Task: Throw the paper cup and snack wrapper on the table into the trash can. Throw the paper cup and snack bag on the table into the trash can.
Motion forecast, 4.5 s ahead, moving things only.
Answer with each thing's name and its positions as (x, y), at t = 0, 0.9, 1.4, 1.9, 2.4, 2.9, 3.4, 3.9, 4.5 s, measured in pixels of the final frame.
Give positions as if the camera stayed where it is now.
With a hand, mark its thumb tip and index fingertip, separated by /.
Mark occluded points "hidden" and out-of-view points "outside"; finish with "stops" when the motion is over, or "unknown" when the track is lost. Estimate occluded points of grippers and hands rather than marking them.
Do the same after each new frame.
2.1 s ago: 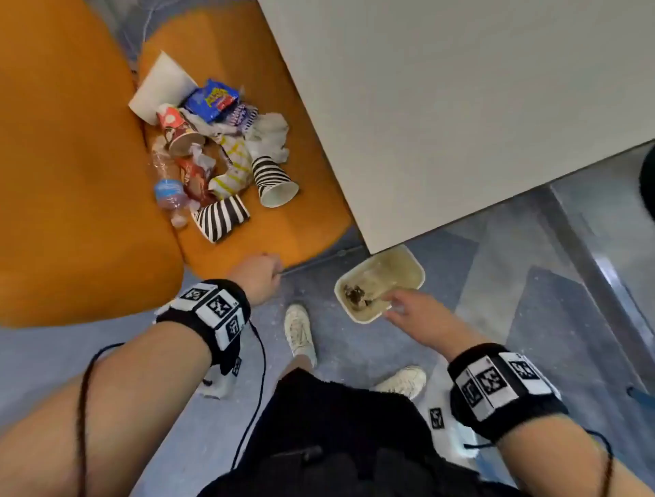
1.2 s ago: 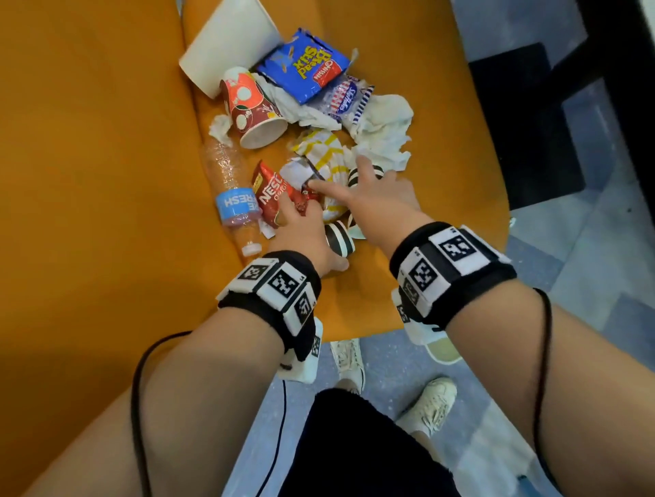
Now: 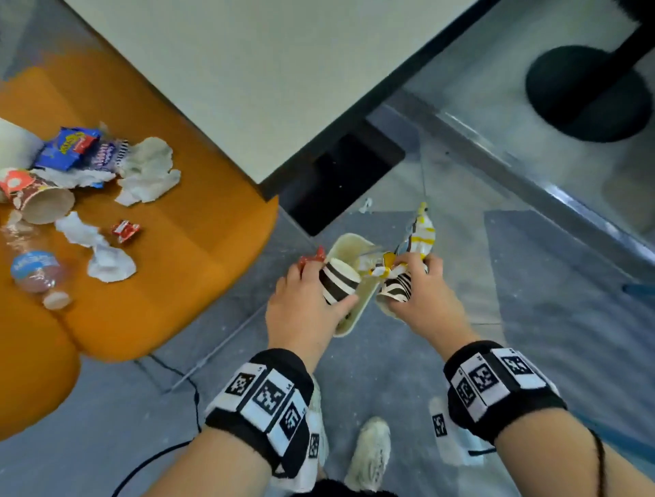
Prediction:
black-and-white striped paper cup: (337, 281) (333, 300) (317, 304) stops
black-and-white striped paper cup: (397, 287) (347, 293) hidden hidden hidden hidden hidden hidden hidden
yellow-and-white snack wrapper: (414, 240) (348, 271) hidden hidden hidden hidden hidden hidden hidden
red patterned paper cup: (37, 197) (37, 197) (37, 197) (37, 197) (37, 197) (28, 183) (26, 191) outside (290, 265)
large white paper cup: (14, 146) (14, 146) (14, 146) (14, 146) (14, 146) (14, 146) outside (52, 91) (356, 224)
blue snack bag with tissue: (68, 148) (68, 148) (68, 148) (68, 148) (63, 144) (40, 125) outside (13, 111) (316, 235)
left hand: (358, 296)/(323, 266) (325, 300)/(326, 274) (187, 253)/(187, 237) (68, 217)/(67, 218) (56, 193)/outside (49, 192)/(1, 151) (26, 194)/(8, 182) outside (277, 250)/(279, 245)
right hand: (374, 301)/(393, 264) (354, 310)/(350, 284) (226, 256)/(232, 243) (92, 191)/(100, 180) (98, 194)/(57, 154) (75, 127)/(59, 126) (22, 142)/(3, 134) (70, 119)/(58, 98) (336, 275)/(332, 246)

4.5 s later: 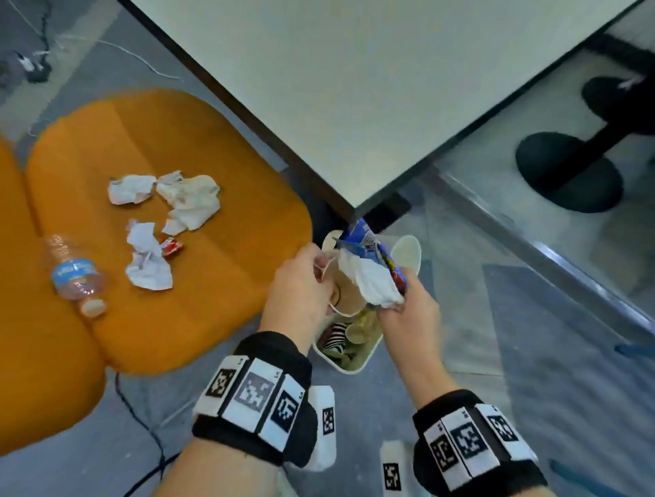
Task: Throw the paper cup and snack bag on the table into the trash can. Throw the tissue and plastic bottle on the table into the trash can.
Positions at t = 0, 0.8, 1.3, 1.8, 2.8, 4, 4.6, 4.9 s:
red patterned paper cup: (343, 287) (353, 353) hidden hidden hidden hidden hidden hidden
large white paper cup: (399, 256) (365, 308) hidden hidden hidden hidden hidden hidden
blue snack bag with tissue: (370, 261) (357, 325) (343, 330) stops
clear plastic bottle with blue label: (75, 276) (75, 276) (75, 276) (75, 276) (45, 235) (72, 242) (180, 208) (322, 262)
crumpled white paper: (147, 256) (147, 256) (147, 256) (147, 256) (110, 247) (134, 264) (226, 250) (344, 309)
crumpled off-white tissue: (190, 201) (190, 201) (190, 201) (190, 201) (119, 193) (125, 234) (244, 246) (398, 294)
left hand: (330, 273)/(334, 269) (338, 341)/(341, 332) (225, 263)/(228, 260) (163, 257)/(117, 256) (116, 241)/(92, 240) (131, 258)/(72, 263) (226, 247)/(176, 217) (341, 308)/(301, 263)
right hand: (379, 301)/(377, 274) (361, 351)/(366, 320) (283, 279)/(281, 255) (167, 245)/(160, 200) (122, 200)/(117, 187) (138, 252)/(141, 248) (266, 255)/(276, 247) (391, 294)/(392, 288)

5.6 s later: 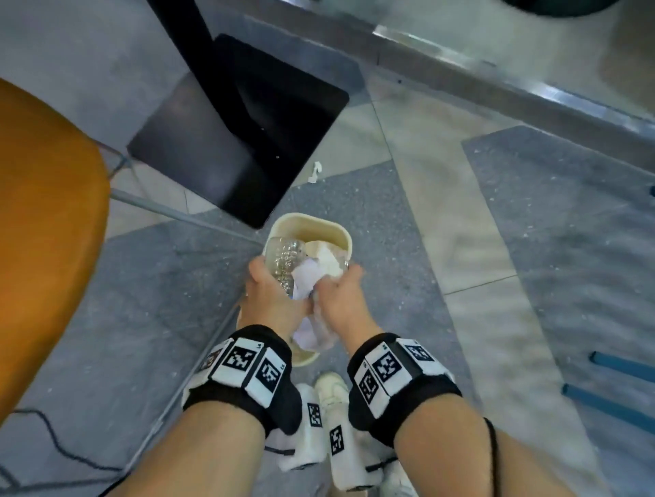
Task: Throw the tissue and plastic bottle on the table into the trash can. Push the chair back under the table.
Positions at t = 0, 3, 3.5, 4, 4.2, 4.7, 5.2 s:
clear plastic bottle with blue label: (285, 261) (170, 429) (170, 429) hidden hidden hidden hidden
crumpled off-white tissue: (329, 266) (177, 438) (177, 438) hidden hidden hidden hidden

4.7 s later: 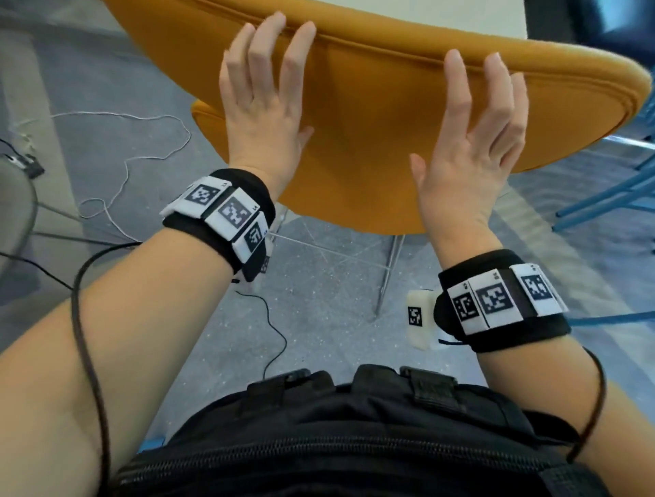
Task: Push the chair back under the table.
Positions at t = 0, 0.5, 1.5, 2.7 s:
orange upholstered chair: (368, 118) (377, 112) (381, 72) (383, 49)
left hand: (315, 121)/(307, 30) (314, 106)/(302, 31) (343, 35)/outside outside
right hand: (418, 154)/(460, 61) (416, 129)/(457, 54) (433, 57)/outside outside

